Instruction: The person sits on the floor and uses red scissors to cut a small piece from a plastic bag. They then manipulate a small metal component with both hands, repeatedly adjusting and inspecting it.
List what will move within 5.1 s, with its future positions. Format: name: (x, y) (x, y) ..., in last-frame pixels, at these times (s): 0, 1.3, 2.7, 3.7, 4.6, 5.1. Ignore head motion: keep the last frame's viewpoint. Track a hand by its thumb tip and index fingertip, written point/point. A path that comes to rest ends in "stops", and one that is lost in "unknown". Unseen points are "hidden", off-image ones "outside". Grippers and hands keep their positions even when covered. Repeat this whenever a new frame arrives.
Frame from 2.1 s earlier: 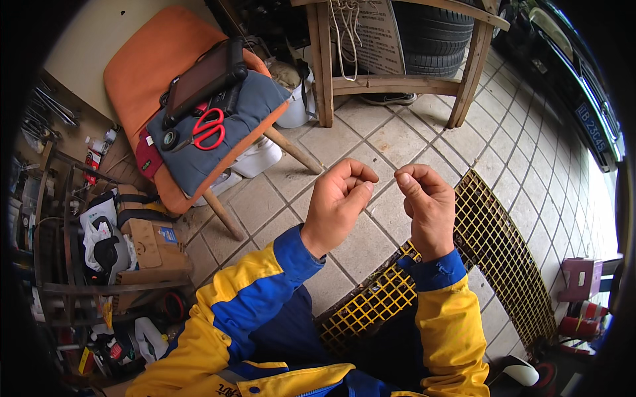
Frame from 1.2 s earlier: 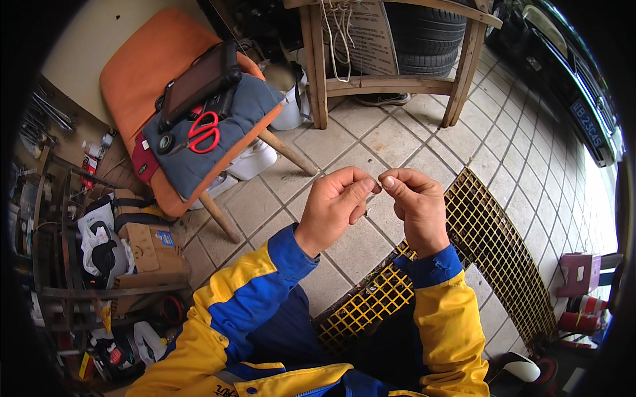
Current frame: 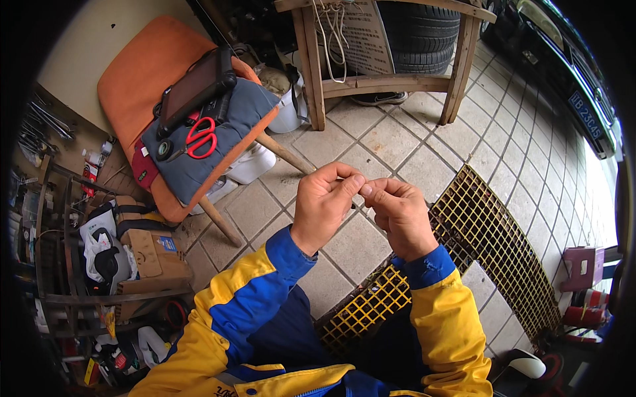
left hand: (359, 176)/(363, 182) (347, 174)/(346, 179) (355, 173)/(356, 181) (360, 180)/(358, 196) (359, 180)/(361, 191) (354, 177)/(356, 186)
right hand: (365, 184)/(364, 194) (376, 188)/(376, 192) (374, 182)/(378, 180) (374, 186)/(372, 172) (371, 180)/(369, 179) (371, 184)/(372, 179)

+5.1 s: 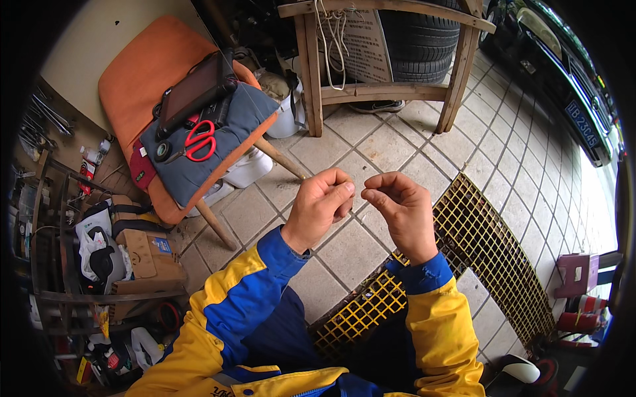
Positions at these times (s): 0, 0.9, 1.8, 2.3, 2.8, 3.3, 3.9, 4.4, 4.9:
left hand: (351, 184)/(353, 193) (352, 183)/(353, 190) (358, 196)/(356, 203) (358, 194)/(354, 192) (359, 197)/(353, 194) (357, 196)/(356, 196) (353, 188)/(354, 192) (356, 190)/(355, 192) (360, 193)/(358, 193)

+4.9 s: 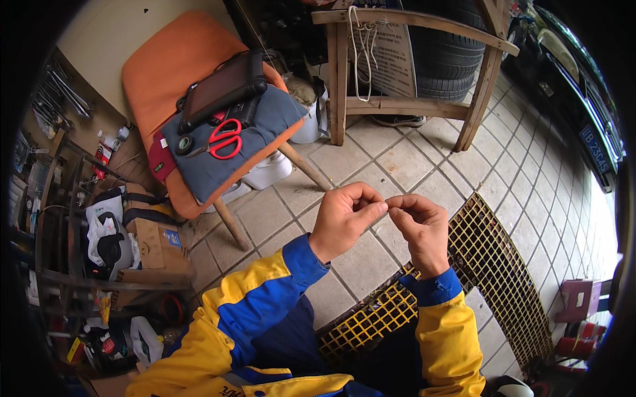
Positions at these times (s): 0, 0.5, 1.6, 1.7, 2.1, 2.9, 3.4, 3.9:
small metal component with thin wire: (386, 206) (388, 208) (384, 206) (385, 206) (384, 208) (373, 216) (376, 217) (381, 226)
left hand: (384, 206)/(382, 206) (385, 209)/(381, 208) (385, 203)/(382, 205) (383, 202)/(381, 205) (383, 202)/(382, 206) (373, 189)/(371, 196) (376, 192)/(374, 199) (375, 194)/(374, 200)
right hand: (392, 209)/(388, 204) (396, 202)/(393, 204) (394, 199)/(392, 203) (394, 200)/(392, 204) (393, 199)/(392, 203) (405, 199)/(397, 215) (417, 189)/(409, 200) (442, 181)/(436, 198)

